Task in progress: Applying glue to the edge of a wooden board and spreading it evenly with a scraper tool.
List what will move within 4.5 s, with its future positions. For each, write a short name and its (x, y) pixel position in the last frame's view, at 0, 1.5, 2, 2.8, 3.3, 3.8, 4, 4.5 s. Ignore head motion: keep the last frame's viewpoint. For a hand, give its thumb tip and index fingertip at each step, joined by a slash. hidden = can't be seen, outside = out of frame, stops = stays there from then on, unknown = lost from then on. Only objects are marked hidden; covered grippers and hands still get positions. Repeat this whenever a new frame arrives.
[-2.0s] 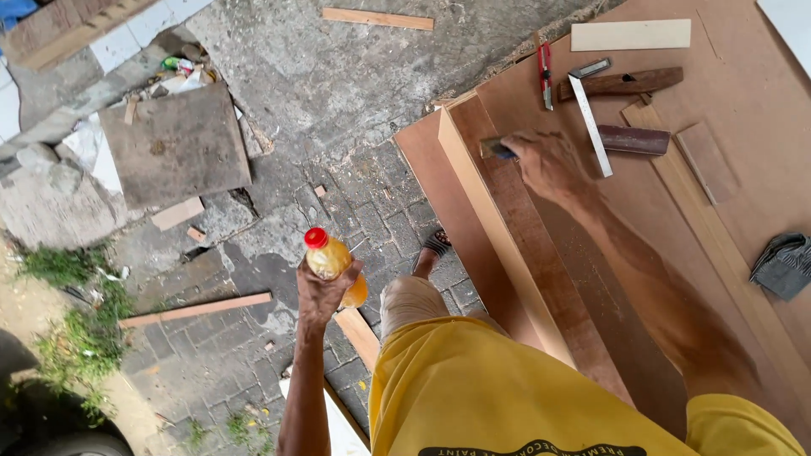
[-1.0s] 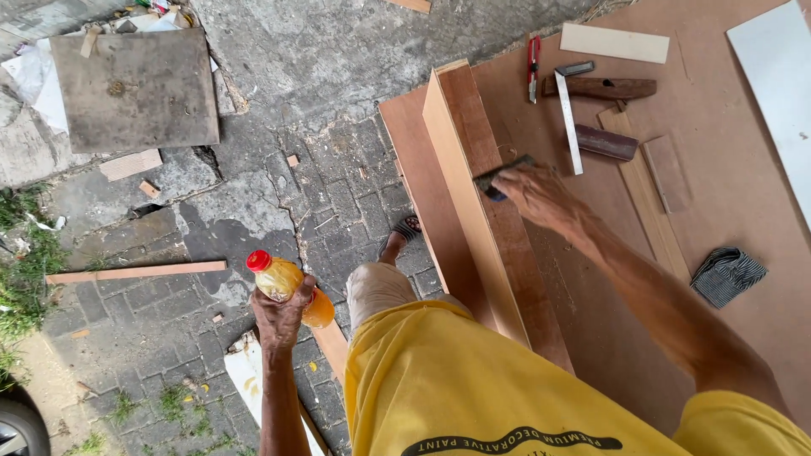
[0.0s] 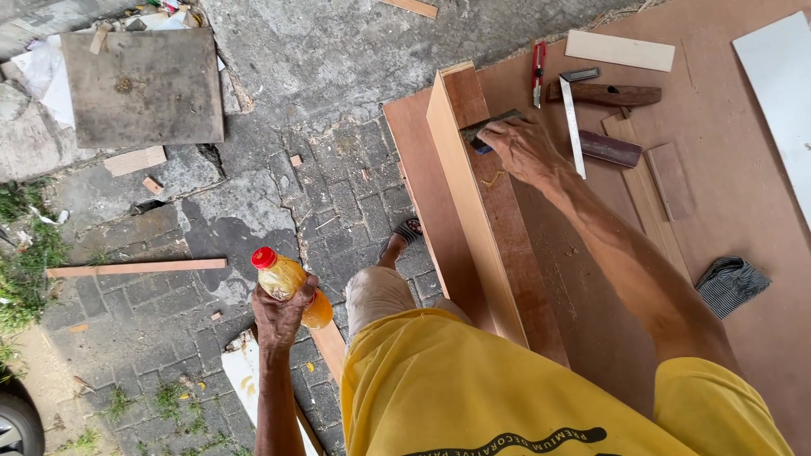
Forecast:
glue bottle with red cap: (290, 285) (314, 429) (319, 425) (335, 395) (335, 361) (353, 363) (379, 388) outside
metal scraper with blue handle: (489, 132) (550, 289) (552, 336) (563, 343) (581, 322) (571, 361) (580, 409) outside
left hand: (319, 279)/(301, 275) (344, 425)/(322, 411) (349, 420)/(329, 406) (369, 397)/(350, 384) (368, 366)/(348, 351) (385, 373)/(363, 347) (413, 402)/(384, 368) outside/(483, 446)
right hand: (502, 147)/(483, 137) (557, 297)/(542, 284) (559, 350)/(545, 340) (565, 355)/(549, 341) (581, 331)/(580, 333) (568, 372)/(558, 358) (578, 425)/(562, 406) outside

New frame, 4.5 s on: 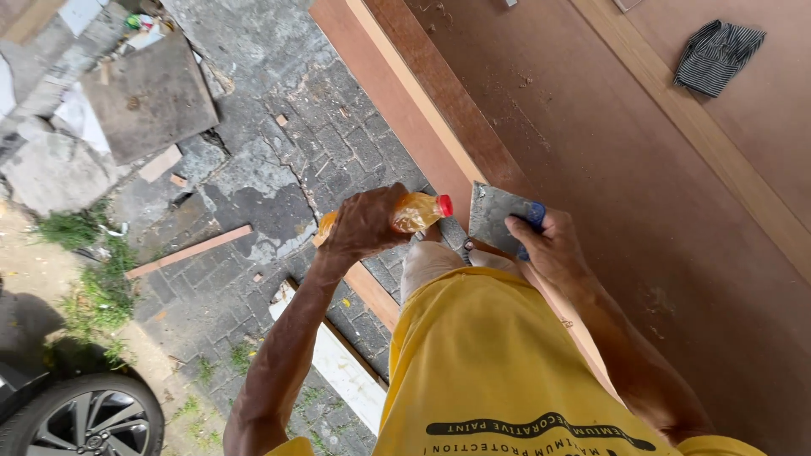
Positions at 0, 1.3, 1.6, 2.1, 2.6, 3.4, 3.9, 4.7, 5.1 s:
glue bottle with red cap: (387, 219) (413, 217) (418, 205) (368, 252) (346, 270) (359, 252) (374, 247) (382, 244) (388, 242)
metal scraper with blue handle: (504, 219) (516, 226) (543, 183) (485, 124) (483, 109) (520, 172) (542, 206) (546, 206) (577, 233)
left hand: (414, 233)/(403, 205) (441, 233)/(427, 203) (451, 214)/(433, 193) (400, 251)/(378, 240) (372, 264)/(352, 259) (387, 251)/(366, 242) (405, 246)/(382, 237) (411, 247)/(388, 234) (421, 246)/(397, 230)
right hand: (508, 220)/(509, 224) (514, 226)/(499, 213) (546, 195)/(544, 188) (492, 134)/(476, 126) (487, 117)/(474, 112) (532, 174)/(518, 174) (547, 218)/(536, 216) (540, 222)/(535, 218) (582, 243)/(561, 232)

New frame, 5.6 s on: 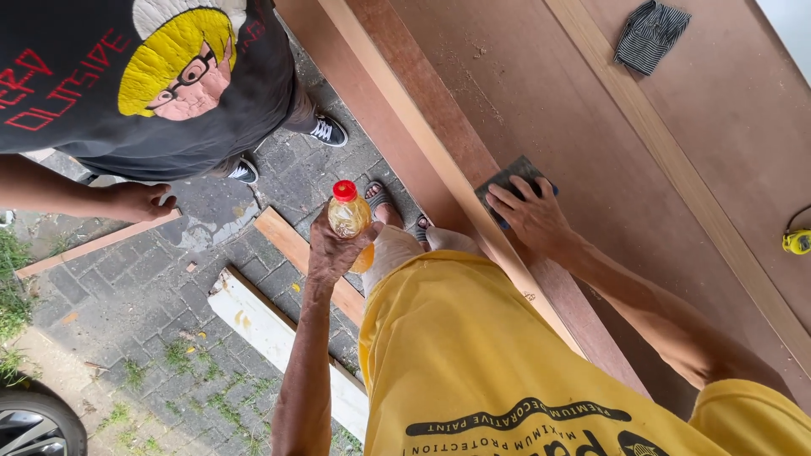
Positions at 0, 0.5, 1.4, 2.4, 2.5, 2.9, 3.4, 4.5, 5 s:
glue bottle with red cap: (351, 223) (358, 222) (322, 232) (351, 268) (349, 264) (342, 345) (379, 410) (379, 425) (389, 432)
metal scraper with blue handle: (512, 190) (542, 213) (436, 241) (434, 281) (474, 289) (569, 222) (523, 194) (579, 287) (516, 182)
left hand: (380, 226)/(355, 209) (385, 229)/(363, 208) (348, 253)/(346, 208) (382, 281)/(364, 257) (379, 281)/(366, 253) (384, 349)/(357, 319) (408, 395)/(380, 382) (403, 411)/(378, 402) (417, 419)/(391, 410)
right hand: (507, 210)/(494, 197) (552, 228)/(528, 204) (444, 243)/(446, 246) (450, 295)/(426, 274) (464, 292)/(449, 279) (573, 231)/(563, 215) (526, 206)/(509, 200) (584, 301)/(568, 289) (519, 196)/(501, 189)

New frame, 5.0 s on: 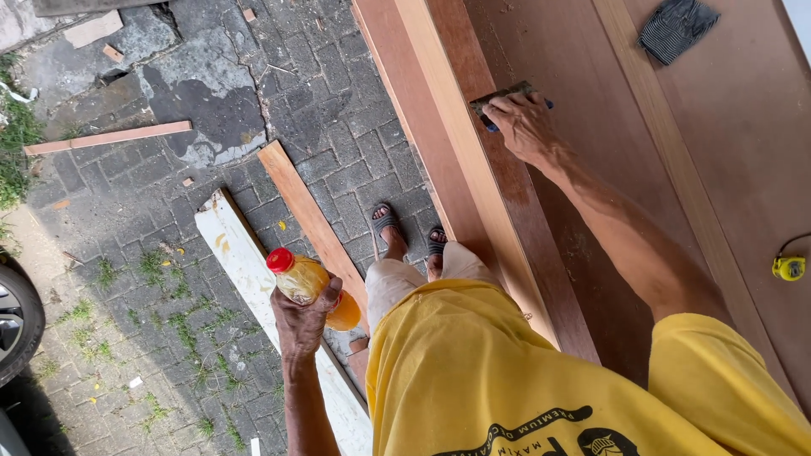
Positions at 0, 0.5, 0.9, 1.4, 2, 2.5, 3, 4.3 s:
glue bottle with red cap: (313, 288) (340, 250) (403, 233) (460, 180) (473, 171) (471, 186) (520, 265) outside
metal scraper with blue handle: (504, 105) (569, 268) (609, 378) outside outside outside outside outside
left hand: (344, 281)/(322, 271) (375, 255)/(355, 239) (418, 259)/(416, 224) (458, 210)/(500, 179) (472, 200)/(498, 177) (477, 202)/(488, 190) (529, 269)/(531, 278) outside
right hand: (505, 121)/(488, 111) (567, 284)/(553, 271) (611, 392)/(624, 380) outside outside outside outside outside

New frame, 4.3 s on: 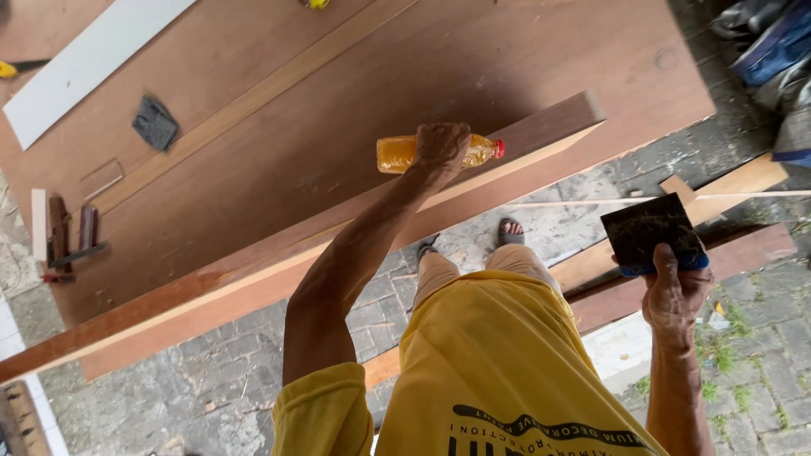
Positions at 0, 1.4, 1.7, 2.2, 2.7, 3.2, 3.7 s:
glue bottle with red cap: (438, 152) (532, 92) (434, 141) (306, 279) (253, 170) (589, 141) (661, 95)
metal scraper with blue handle: (653, 234) (627, 118) (649, 104) (671, 114) (694, 124) (767, 256) (807, 306)
left hand: (462, 162)/(456, 143) (561, 109)/(544, 76) (471, 147)/(439, 119) (320, 257)/(299, 254) (277, 157)/(253, 156) (610, 168)/(605, 108) (686, 102)/(662, 76)
right hand: (661, 250)/(666, 228) (632, 135)/(621, 111) (667, 113)/(640, 99) unknown

